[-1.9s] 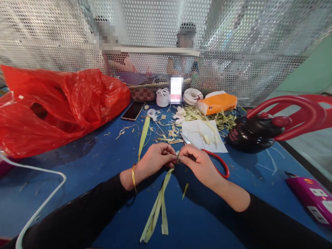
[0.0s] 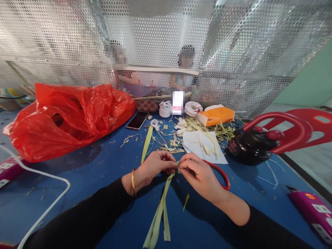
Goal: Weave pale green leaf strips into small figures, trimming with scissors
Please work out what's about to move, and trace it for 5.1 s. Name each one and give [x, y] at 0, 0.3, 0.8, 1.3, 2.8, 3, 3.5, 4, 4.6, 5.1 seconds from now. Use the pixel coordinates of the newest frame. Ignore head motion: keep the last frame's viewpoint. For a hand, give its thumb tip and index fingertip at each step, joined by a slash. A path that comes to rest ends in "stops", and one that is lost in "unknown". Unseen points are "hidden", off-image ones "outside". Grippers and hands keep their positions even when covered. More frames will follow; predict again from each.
bunch of pale green leaf strips: [165, 194] [166, 194] [165, 192] [167, 194] [168, 185] [170, 190] [166, 193] [168, 192] [169, 189] [165, 186]
left hand: [180, 165]/[176, 163] [181, 169]/[176, 167] [174, 164]/[178, 166] [177, 164]/[179, 166] [177, 155]/[173, 160] [181, 157]/[175, 163] [178, 160]/[173, 165] [181, 160]/[176, 166] [187, 166]/[181, 168] [183, 164]/[179, 166]
right hand: [182, 169]/[181, 174] [182, 166]/[177, 159] [181, 166]/[177, 161] [180, 165]/[179, 160] [185, 161]/[185, 168] [184, 162]/[185, 169] [183, 163]/[182, 170] [179, 165]/[178, 165] [186, 159]/[185, 163] [183, 162]/[183, 166]

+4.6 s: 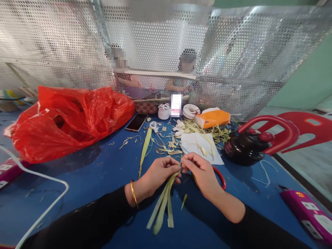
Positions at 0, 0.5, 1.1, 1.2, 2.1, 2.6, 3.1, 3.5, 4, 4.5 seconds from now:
bunch of pale green leaf strips: [168, 189] [164, 186] [160, 192] [159, 193] [162, 180] [162, 178] [163, 178] [165, 176] [166, 175] [168, 178]
red and yellow handled scissors: [214, 170] [214, 170] [214, 170] [214, 170] [197, 168] [199, 161] [193, 175] [192, 178] stops
left hand: [185, 166]/[180, 169] [182, 165]/[177, 167] [175, 168]/[183, 167] [174, 169]/[182, 170] [171, 154]/[170, 157] [167, 151]/[166, 154] [165, 150]/[165, 154] [165, 149]/[165, 154] [165, 149]/[164, 153] [167, 152]/[166, 156]
right hand: [184, 160]/[183, 164] [181, 163]/[181, 167] [181, 161]/[181, 165] [180, 163]/[181, 166] [209, 179]/[199, 160] [199, 166]/[193, 159] [201, 169]/[186, 178] [195, 172]/[182, 180] [193, 174]/[182, 180] [191, 175]/[182, 182]

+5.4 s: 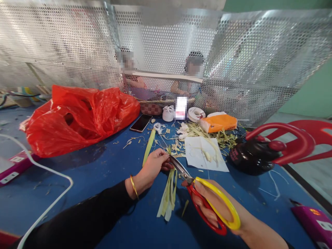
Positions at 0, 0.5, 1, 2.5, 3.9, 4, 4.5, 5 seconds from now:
bunch of pale green leaf strips: [171, 180] [172, 182] [172, 182] [181, 141] [201, 132] [203, 132] [202, 130] [196, 137]
red and yellow handled scissors: [196, 184] [201, 176] [202, 171] [202, 167] stops
left hand: [169, 155]/[168, 157] [167, 152]/[166, 157] [167, 151]/[169, 146] [179, 140]/[182, 142] [200, 143]/[201, 147] [201, 145]/[201, 148] [200, 143]/[202, 145] [194, 146]/[199, 149]
right hand: [193, 180]/[190, 195] [200, 175]/[190, 175] [205, 175]/[207, 165] [184, 141]/[185, 153] [204, 124]/[203, 132] [207, 122]/[207, 132] [210, 120]/[206, 123] [196, 133]/[197, 135]

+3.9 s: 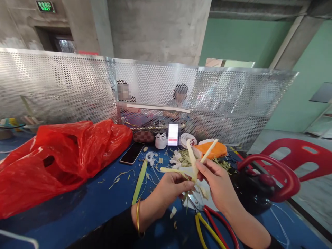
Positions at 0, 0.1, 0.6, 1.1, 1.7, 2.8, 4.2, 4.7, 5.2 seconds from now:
bunch of pale green leaf strips: [194, 173] [196, 173] [195, 171] [190, 176] [190, 164] [189, 178] [183, 171] [183, 167] [183, 162]
left hand: [195, 185]/[196, 187] [196, 188]/[197, 190] [195, 185]/[197, 186] [190, 187]/[195, 191] [180, 165]/[179, 163] [189, 182]/[195, 186] [185, 169]/[184, 171] [181, 166]/[179, 170] [175, 160]/[173, 162]
right hand: [196, 162]/[197, 171] [199, 160]/[200, 170] [202, 158]/[198, 158] [190, 170]/[191, 172] [199, 159]/[200, 154] [187, 170]/[188, 173] [190, 166]/[189, 175] [200, 164]/[201, 168] [205, 168]/[203, 179]

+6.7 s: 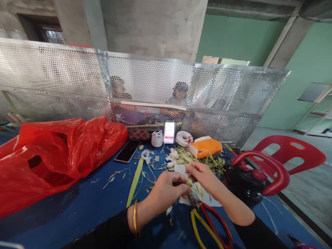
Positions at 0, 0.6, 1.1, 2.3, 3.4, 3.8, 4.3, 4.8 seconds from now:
bunch of pale green leaf strips: [189, 182] [189, 179] [189, 173] [189, 170] [185, 170] [173, 190] [178, 179] [179, 182]
left hand: [190, 188]/[193, 190] [189, 189]/[193, 194] [189, 183]/[192, 182] [191, 178]/[197, 178] [193, 187]/[197, 188] [186, 173]/[189, 166] [184, 172]/[188, 161] [183, 179]/[183, 155]
right hand: [184, 165]/[187, 175] [187, 162]/[191, 170] [196, 163]/[196, 167] [197, 165]/[196, 162] [185, 169]/[186, 171] [182, 184]/[173, 186] [188, 164]/[184, 172] [183, 166]/[181, 177]

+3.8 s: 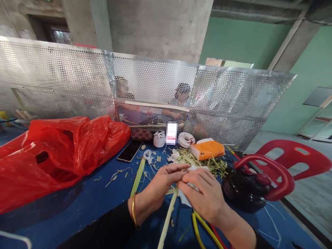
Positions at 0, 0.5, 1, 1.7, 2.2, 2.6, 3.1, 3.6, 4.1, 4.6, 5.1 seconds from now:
bunch of pale green leaf strips: [176, 190] [181, 180] [182, 182] [183, 172] [184, 170] [185, 175] [182, 178] [183, 189] [183, 188] [179, 183] [177, 178]
left hand: [189, 174]/[192, 167] [187, 173]/[191, 162] [186, 180]/[185, 156] [190, 179]/[184, 153] [190, 174]/[185, 161] [189, 176]/[191, 164] [187, 170]/[187, 173] [190, 176]/[194, 184] [193, 180]/[192, 187] [184, 169]/[184, 173] [186, 169]/[185, 174]
right hand: [185, 184]/[176, 186] [191, 165]/[186, 173] [186, 167]/[184, 178] [188, 166]/[184, 160] [191, 166]/[187, 156] [190, 168]/[184, 157] [189, 170]/[183, 160] [187, 174]/[182, 180] [191, 169]/[192, 175] [184, 186]/[178, 185] [181, 191]/[172, 186]

